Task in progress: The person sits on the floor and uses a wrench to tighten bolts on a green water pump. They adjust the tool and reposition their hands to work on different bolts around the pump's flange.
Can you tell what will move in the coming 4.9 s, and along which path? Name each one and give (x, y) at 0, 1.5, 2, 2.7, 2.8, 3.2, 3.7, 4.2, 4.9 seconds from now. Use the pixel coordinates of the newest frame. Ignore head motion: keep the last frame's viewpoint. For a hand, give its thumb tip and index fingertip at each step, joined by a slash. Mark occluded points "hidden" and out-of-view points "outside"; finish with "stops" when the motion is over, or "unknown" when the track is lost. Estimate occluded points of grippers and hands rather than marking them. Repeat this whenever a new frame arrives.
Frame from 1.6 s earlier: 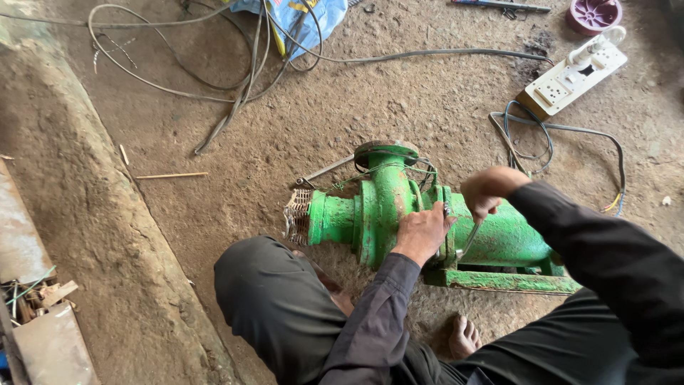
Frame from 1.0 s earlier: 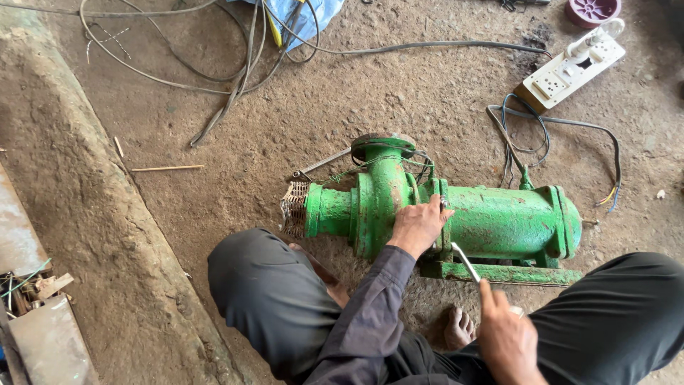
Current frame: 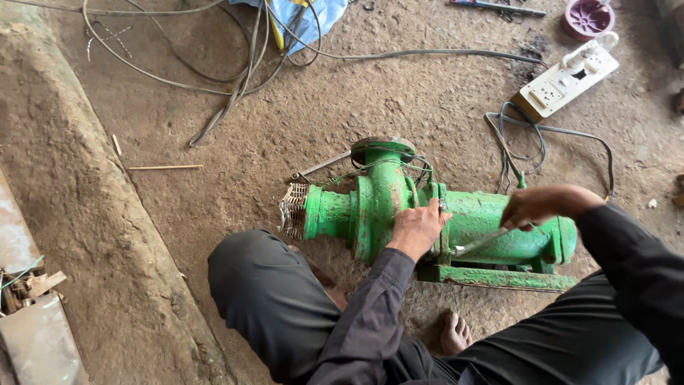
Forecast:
silver ring wrench: (492, 236) (469, 280) (471, 281) (498, 261) (496, 246) (477, 227) (471, 225) (476, 272) (495, 273)
right hand: (505, 229)/(502, 232) (480, 314)/(481, 288) (483, 309)/(485, 289) (522, 261)/(511, 258) (521, 239)/(508, 239) (487, 208)/(488, 215) (477, 209)/(485, 216) (495, 293)/(491, 280) (516, 286)/(510, 275)

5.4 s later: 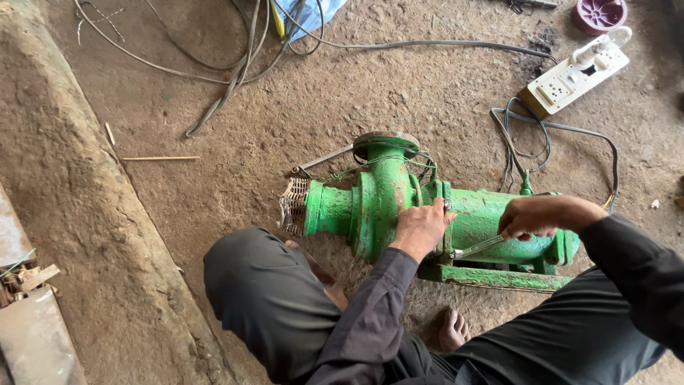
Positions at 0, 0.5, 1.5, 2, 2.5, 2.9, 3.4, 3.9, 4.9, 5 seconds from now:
silver ring wrench: (489, 242) (477, 226) (480, 272) (498, 278) (549, 261) (539, 265) (491, 246) (480, 236) (478, 265) (475, 273)
left hand: (457, 214)/(437, 208) (456, 213)/(436, 208) (455, 212)/(437, 206) (452, 212)/(434, 204) (453, 212)/(435, 204) (454, 212)/(435, 205) (450, 209)/(435, 206) (442, 211)/(434, 207) stops
right hand: (504, 234)/(500, 238) (488, 215)/(497, 213) (493, 287)/(498, 278) (507, 299)/(515, 304) (542, 294)/(544, 301) (542, 300)/(528, 284) (504, 244)/(506, 246) (489, 227)/(498, 233) (482, 274)/(498, 282) (485, 292)/(496, 296)

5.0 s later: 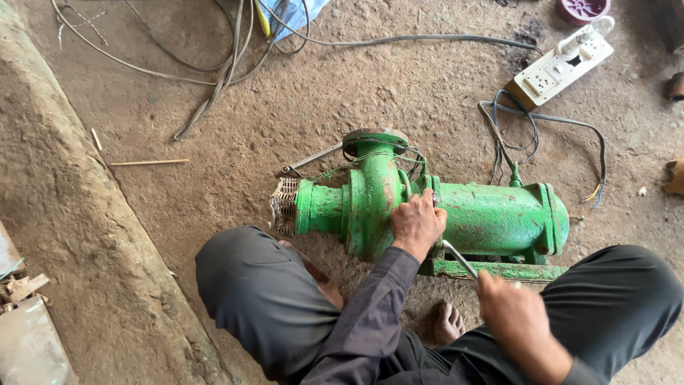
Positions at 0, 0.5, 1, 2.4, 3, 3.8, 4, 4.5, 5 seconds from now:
silver ring wrench: (468, 267) (473, 274) (496, 265) (462, 227) (463, 275) stops
left hand: (433, 207)/(425, 201) (430, 206)/(422, 196) (431, 205)/(426, 191) (436, 204)/(432, 187) (437, 207)/(433, 192) (434, 207)/(429, 194) (434, 206)/(429, 192) (434, 206)/(430, 190) (433, 206)/(432, 185)
right hand: (478, 286)/(489, 290) (476, 297)/(482, 284) (510, 285)/(511, 273) (472, 216)/(485, 221) (472, 304)/(476, 281) (472, 298)/(476, 283) (472, 298)/(475, 283) (472, 298)/(474, 281) (467, 301)/(482, 303)

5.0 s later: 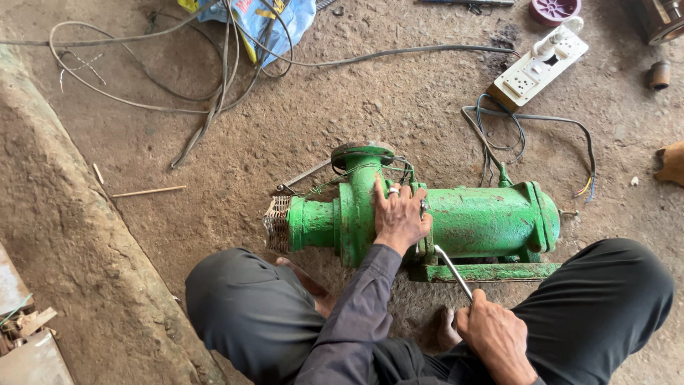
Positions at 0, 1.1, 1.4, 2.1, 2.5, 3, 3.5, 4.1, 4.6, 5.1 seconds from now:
silver ring wrench: (458, 278) (459, 279) (459, 279) (491, 265) (471, 237) (457, 225) (458, 229) (451, 227) (448, 221) (459, 240)
right hand: (464, 307)/(480, 309) (467, 308)/(479, 308) (468, 311)/(477, 298) (508, 275)/(514, 273) (484, 227)/(489, 233) (465, 211)/(467, 219) (461, 217)/(470, 226) (460, 209)/(464, 219) (459, 205)/(459, 208) (466, 233)/(474, 228)

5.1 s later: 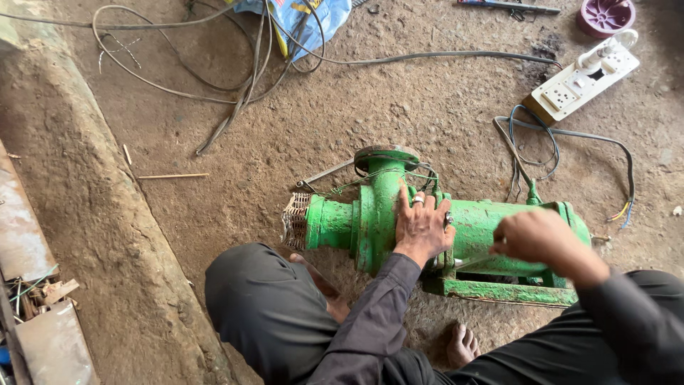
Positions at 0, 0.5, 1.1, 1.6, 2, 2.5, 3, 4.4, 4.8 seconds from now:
silver ring wrench: (483, 258) (474, 293) (499, 277) (488, 243) (481, 238) (484, 265) (474, 293) (502, 265) (482, 255)
right hand: (492, 251)/(500, 246) (483, 326)/(490, 308) (520, 277)/(523, 274) (498, 230)/(500, 232) (489, 222)/(499, 229) (491, 266)/(501, 262) (482, 328)/(489, 308) (527, 260)/(529, 263) (490, 251)/(514, 249)

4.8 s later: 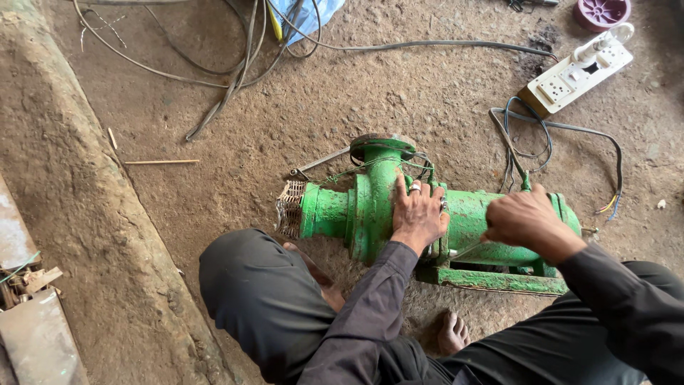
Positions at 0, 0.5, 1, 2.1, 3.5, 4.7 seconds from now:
silver ring wrench: (476, 245) (469, 235) (469, 278) (484, 243) (478, 236) (466, 279)
right hand: (483, 241)/(507, 239) (477, 228)/(482, 218) (481, 311)/(482, 286) (498, 233)/(499, 231) (489, 228)/(483, 222) (469, 312)/(474, 291)

